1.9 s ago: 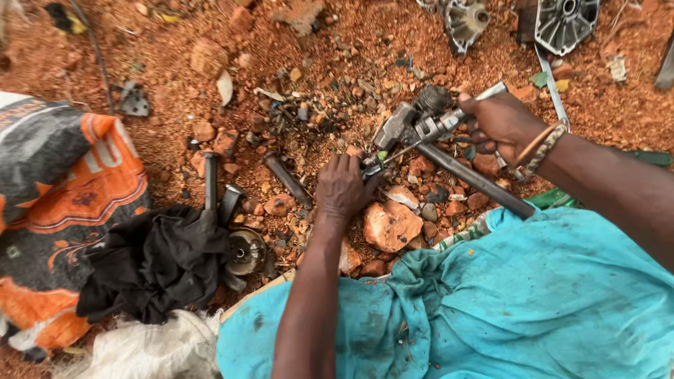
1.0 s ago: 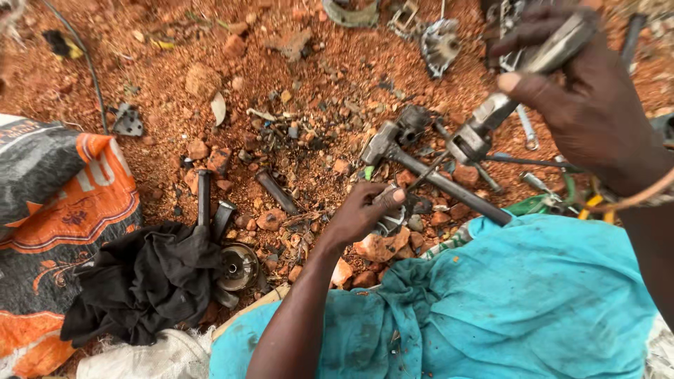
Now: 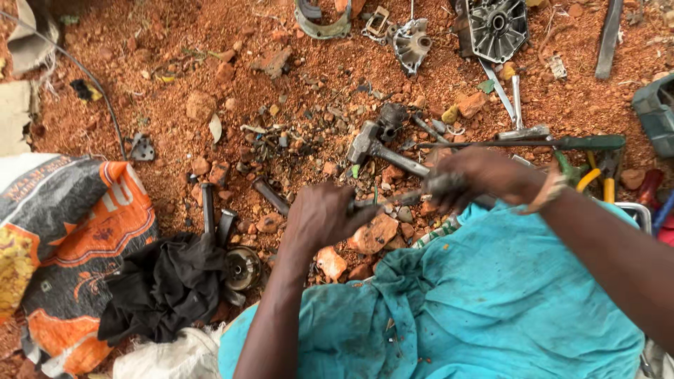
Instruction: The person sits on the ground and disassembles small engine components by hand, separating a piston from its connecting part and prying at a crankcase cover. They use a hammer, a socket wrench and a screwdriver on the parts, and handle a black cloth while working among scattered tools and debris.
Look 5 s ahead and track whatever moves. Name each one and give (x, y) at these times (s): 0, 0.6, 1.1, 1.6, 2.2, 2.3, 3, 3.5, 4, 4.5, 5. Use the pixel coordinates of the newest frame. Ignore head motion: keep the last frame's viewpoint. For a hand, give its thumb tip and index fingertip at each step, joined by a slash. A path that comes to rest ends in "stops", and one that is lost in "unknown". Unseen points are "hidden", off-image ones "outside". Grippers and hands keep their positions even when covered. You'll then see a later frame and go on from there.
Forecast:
curved crankcase cover with dark centre: (358, 206) (338, 219) (342, 215) (339, 211) (348, 217) (348, 218) (351, 218) (351, 211) (350, 211) (350, 206) (375, 191)
small metal cylindrical stud socket: (442, 188) (413, 183) (420, 181) (418, 186) (420, 189) (422, 187) (423, 175) (424, 174) (421, 170) (411, 204) (387, 222)
thin metal stud: (390, 200) (379, 205) (380, 206) (385, 197) (388, 202) (388, 206) (391, 196) (390, 194) (388, 194) (385, 203) (372, 201)
left hand: (376, 214)/(341, 215) (361, 223)/(328, 233) (364, 220)/(333, 225) (362, 216)/(327, 221) (347, 194)/(345, 216) (346, 192)/(348, 223) (344, 189)/(346, 219) (344, 188)/(341, 223) (344, 184)/(346, 217) (333, 177)/(346, 211) (353, 172)/(376, 189)
right hand: (435, 165)/(428, 189) (417, 182)/(398, 178) (410, 192)/(406, 188) (412, 182)/(413, 189) (416, 186)/(410, 185) (412, 192)/(406, 181) (420, 189)/(409, 174) (417, 188)/(409, 171) (412, 183)/(407, 169) (407, 188)/(409, 192) (391, 212)/(382, 172)

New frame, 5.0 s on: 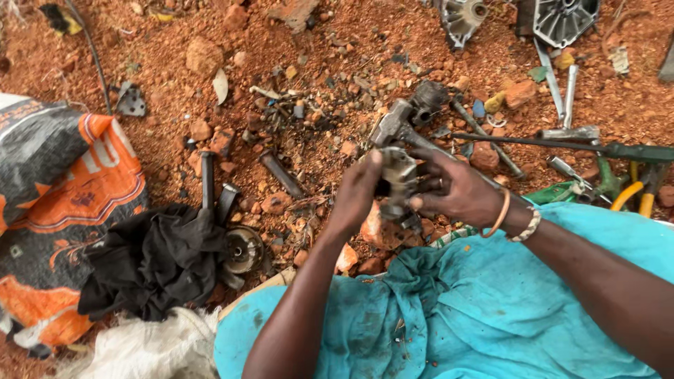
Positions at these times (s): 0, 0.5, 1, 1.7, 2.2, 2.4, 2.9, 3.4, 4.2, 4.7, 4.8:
curved crankcase cover with dark centre: (395, 179) (448, 175) (449, 168) (530, 221) (509, 219) (503, 220) (465, 230) (465, 244) (443, 241) (434, 235) (435, 233)
left hand: (373, 155)/(394, 175) (342, 141)/(359, 144) (338, 157)/(330, 150) (336, 159)/(331, 151) (343, 162)/(339, 153) (344, 162)/(339, 154) (396, 187)/(399, 174) (426, 229)/(429, 188) (430, 245)/(426, 182) (431, 248)/(426, 182) (427, 252)/(427, 184)
right hand: (413, 206)/(404, 158) (452, 182)/(419, 135) (437, 189)/(438, 161) (525, 257)/(523, 185) (506, 252)/(507, 200) (502, 251)/(505, 199) (485, 247)/(466, 199) (496, 232)/(442, 228) (469, 248)/(444, 201) (452, 260)/(447, 202) (450, 261)/(447, 204)

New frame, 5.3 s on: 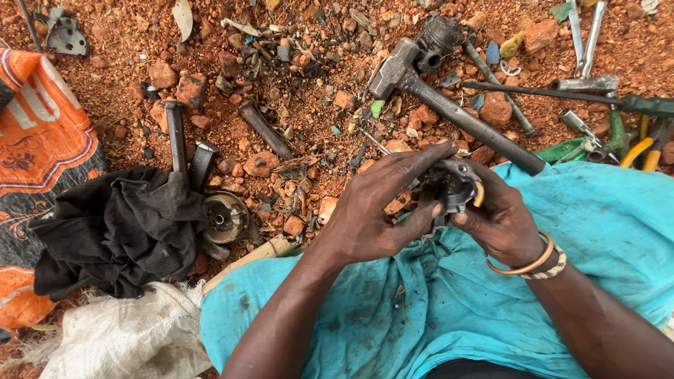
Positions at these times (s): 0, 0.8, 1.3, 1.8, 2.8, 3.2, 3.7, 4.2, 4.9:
curved crankcase cover with dark centre: (451, 192) (451, 194) (441, 188) (594, 191) hidden hidden hidden hidden hidden
small metal cylindrical stud socket: (411, 176) (411, 176) (411, 176) (411, 176) (411, 176) (411, 176) (411, 176) (425, 160) (407, 141)
thin metal stud: (376, 142) (376, 142) (376, 142) (376, 142) (376, 142) (376, 142) (376, 142) (391, 153) (413, 165)
left hand: (434, 215)/(443, 146) (401, 158)/(392, 124) (364, 144)/(358, 118) (275, 118)/(268, 113) (269, 107)/(260, 97) (245, 114)/(230, 101) (324, 132)/(323, 117) (355, 148)/(367, 139) (345, 141)/(338, 103)
right hand: (458, 218)/(451, 163) (474, 194)/(437, 168) (468, 199)/(443, 153) (630, 203)/(562, 205) outside (491, 180)/(501, 152) (411, 169)/(419, 141) (421, 171)/(411, 160) (406, 189)/(399, 167)

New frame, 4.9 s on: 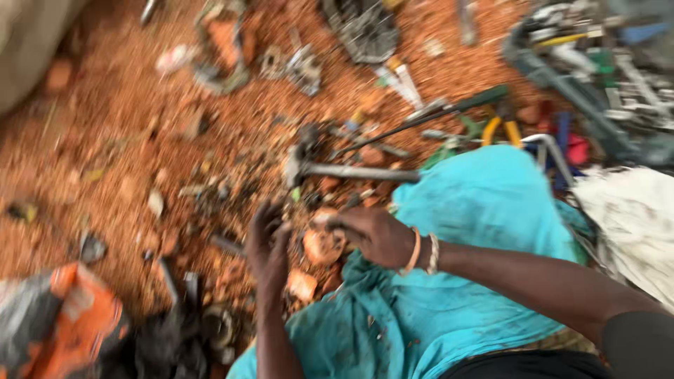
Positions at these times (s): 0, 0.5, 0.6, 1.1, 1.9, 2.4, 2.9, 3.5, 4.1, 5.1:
small metal cylindrical stud socket: (328, 205) (313, 201) stops
ribbed silver crankcase cover with stud: (304, 72) (304, 72) (304, 72) (304, 72) (294, 134) (300, 216) (305, 207) (301, 216) (274, 218) (301, 225)
left hand: (289, 226)/(272, 203) (268, 223)/(251, 208) (262, 224)/(243, 208) (211, 236)/(196, 230) (181, 246)/(171, 239) (304, 221)/(294, 210) (302, 213)/(291, 205) (297, 216)/(306, 218) (231, 226)/(217, 224) (292, 247)/(279, 221)
right hand: (338, 238)/(327, 225) (513, 80)/(501, 61) (531, 5)/outside (365, 249)/(358, 242) (309, 162)/(291, 108) (323, 234)/(295, 201) (315, 205)/(311, 193) (312, 218)/(303, 204) (315, 230)/(305, 220) (501, 41)/(466, 29)

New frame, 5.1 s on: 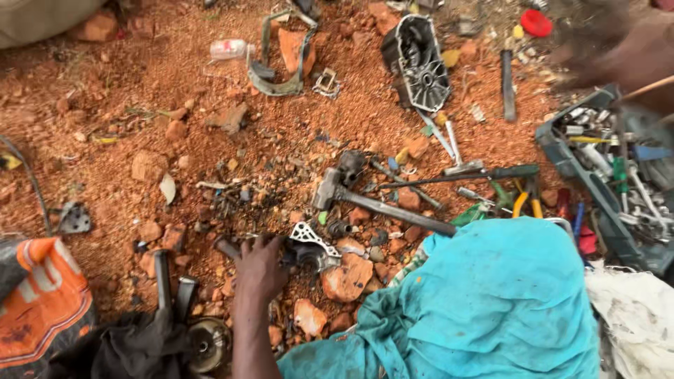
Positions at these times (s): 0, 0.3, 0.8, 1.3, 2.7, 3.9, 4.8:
small metal cylindrical stud socket: (338, 228) hidden hidden hidden hidden (349, 235) (354, 213)
ribbed silver crankcase cover with stud: (311, 248) (312, 246) (317, 244) (314, 250) (317, 255) (262, 235) (238, 247)
black cloth: (121, 350) (121, 350) (121, 350) (121, 350) (133, 342) outside outside
left hand: (290, 269)/(282, 238) (294, 257)/(282, 242) (307, 260)/(288, 247) (319, 252)/(292, 248) (93, 322)/(49, 353) (246, 245)/(261, 224) (233, 235)/(241, 232)
right hand: (546, 126)/(519, 107) (435, 215)/(424, 192) (349, 262)/(334, 229) (350, 257)/(335, 242) (316, 336)/(283, 314) (364, 233)/(346, 221) (359, 221)/(345, 200)

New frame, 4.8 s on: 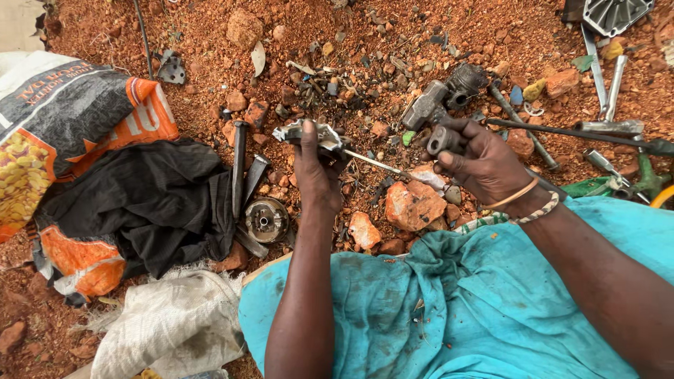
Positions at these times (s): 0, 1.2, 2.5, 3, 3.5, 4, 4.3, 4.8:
small metal cylindrical stud socket: (444, 142) (438, 156) (434, 160) (435, 166) (432, 173) (431, 195) (435, 187) (454, 183)
ribbed silver crankcase cover with stud: (314, 141) (317, 133) (328, 142) (327, 144) (329, 143) (334, 136) (334, 142) (371, 159)
left hand: (311, 128)/(317, 128) (342, 134)/(321, 126) (353, 130)/(324, 134) (351, 129)/(325, 138) (348, 124)/(325, 136) (360, 126)/(304, 129) (357, 127)/(317, 128) (381, 173)/(363, 169)
right hand: (447, 153)/(439, 125) (448, 144)/(428, 139) (426, 172)/(421, 147) (437, 156)/(420, 154) (427, 183)/(425, 159) (432, 177)/(419, 197) (428, 181)/(422, 190) (447, 166)/(444, 176)

